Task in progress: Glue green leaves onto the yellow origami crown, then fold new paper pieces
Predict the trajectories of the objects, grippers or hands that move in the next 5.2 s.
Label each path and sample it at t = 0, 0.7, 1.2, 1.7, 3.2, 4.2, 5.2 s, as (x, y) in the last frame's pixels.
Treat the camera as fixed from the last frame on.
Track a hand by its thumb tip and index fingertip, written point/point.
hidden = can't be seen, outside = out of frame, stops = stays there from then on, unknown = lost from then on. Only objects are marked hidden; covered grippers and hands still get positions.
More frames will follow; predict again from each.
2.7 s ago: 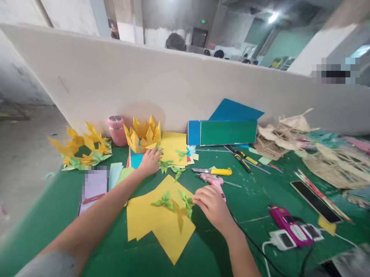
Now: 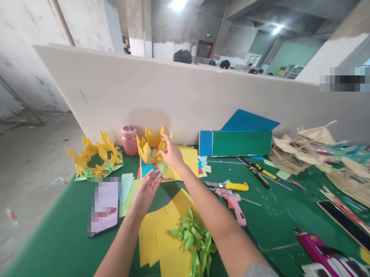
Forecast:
yellow origami crown: (153, 147) (158, 160) (142, 154) (154, 155) (168, 162) (161, 163) (164, 163)
pink hot glue gun: (232, 200) (232, 200) (232, 200) (232, 200) (232, 200) (234, 194) (188, 192)
light green paper slip: (163, 168) (163, 168) (167, 172) hidden hidden (183, 166) hidden
left hand: (149, 175)/(153, 170) (159, 177)/(158, 173) (149, 173)/(147, 170) (153, 176)/(154, 171) (162, 178)/(159, 175) (162, 177)/(160, 172) (167, 181)/(162, 179)
right hand: (162, 151)/(159, 135) (185, 162)/(193, 149) (167, 182)/(165, 175) (170, 170)/(165, 167) unknown

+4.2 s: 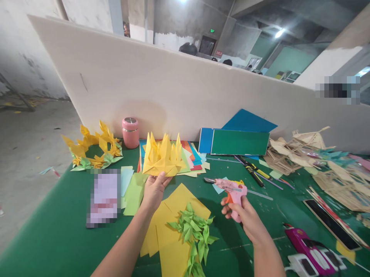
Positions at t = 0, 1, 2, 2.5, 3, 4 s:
pink hot glue gun: (233, 191) (190, 187) (189, 189) (192, 187) (191, 185) (216, 180)
left hand: (165, 171)/(161, 166) (170, 175)/(164, 173) (169, 175)/(163, 172) (169, 175)/(163, 169) (170, 175)/(163, 173) (167, 173)/(161, 167)
right hand: (228, 203)/(227, 198) (184, 190)/(182, 186) (186, 192)/(186, 197) (188, 190)/(187, 190) (188, 187)/(187, 188) (211, 184)/(212, 183)

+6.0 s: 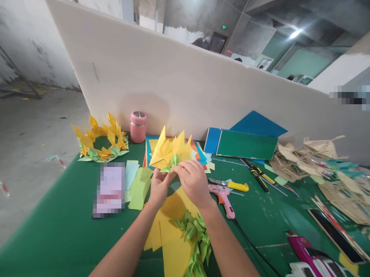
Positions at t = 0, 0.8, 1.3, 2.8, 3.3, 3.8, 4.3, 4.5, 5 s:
right hand: (179, 168)/(172, 171) (176, 167)/(170, 170) (174, 167)/(169, 170) (170, 161)/(170, 165) (171, 160)/(170, 164) (171, 160)/(170, 164) (171, 161)/(170, 166) (171, 161)/(173, 164) (173, 157)/(174, 163)

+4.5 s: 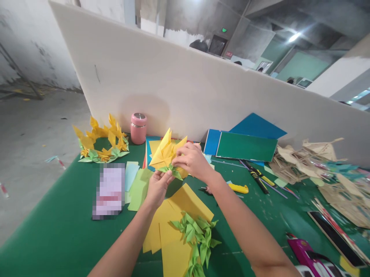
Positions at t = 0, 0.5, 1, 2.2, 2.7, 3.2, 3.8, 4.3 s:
green origami leaf sprig: (171, 169) (171, 169) (171, 170) (169, 165) (168, 166) (167, 166) (164, 164) (160, 163)
left hand: (172, 170)/(165, 171) (172, 170)/(163, 176) (172, 171)/(162, 175) (170, 169)/(163, 174) (167, 168)/(159, 177) (168, 168)/(160, 177) (171, 170)/(163, 163) (175, 172)/(166, 161)
right hand: (171, 162)/(173, 166) (173, 159)/(174, 165) (170, 164)/(171, 169) (174, 168)/(175, 173) (171, 169)/(173, 176) (170, 169)/(173, 177) (195, 175)/(189, 178) (205, 190)/(197, 183)

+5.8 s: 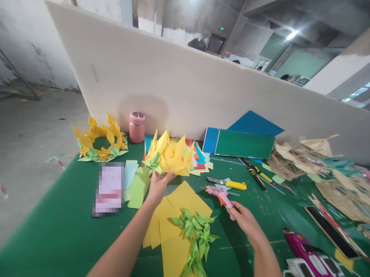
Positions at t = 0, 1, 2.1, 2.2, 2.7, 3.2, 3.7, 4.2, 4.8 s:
pink hot glue gun: (222, 197) (195, 176) (198, 175) (198, 177) (198, 175) (197, 178) (197, 173) (208, 177) (205, 172)
right hand: (226, 206)/(222, 204) (193, 185)/(189, 179) (195, 183)/(191, 175) (195, 185)/(191, 176) (197, 182)/(193, 175) (195, 185)/(191, 180) (196, 181)/(193, 177) (205, 184)/(206, 178) (203, 181)/(206, 180)

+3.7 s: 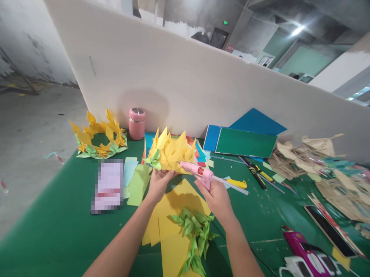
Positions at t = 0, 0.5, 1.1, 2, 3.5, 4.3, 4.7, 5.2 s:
pink hot glue gun: (199, 172) (209, 176) (206, 171) (219, 191) stops
green origami leaf sprig: hidden hidden hidden (193, 219) (178, 169) (170, 163) stops
right hand: (196, 179)/(193, 175) (206, 183)/(206, 176) (204, 179)/(206, 178) (220, 194)/(220, 201) (186, 166)/(177, 165) (177, 158)/(168, 157) (176, 168)/(170, 166) (181, 163)/(170, 164)

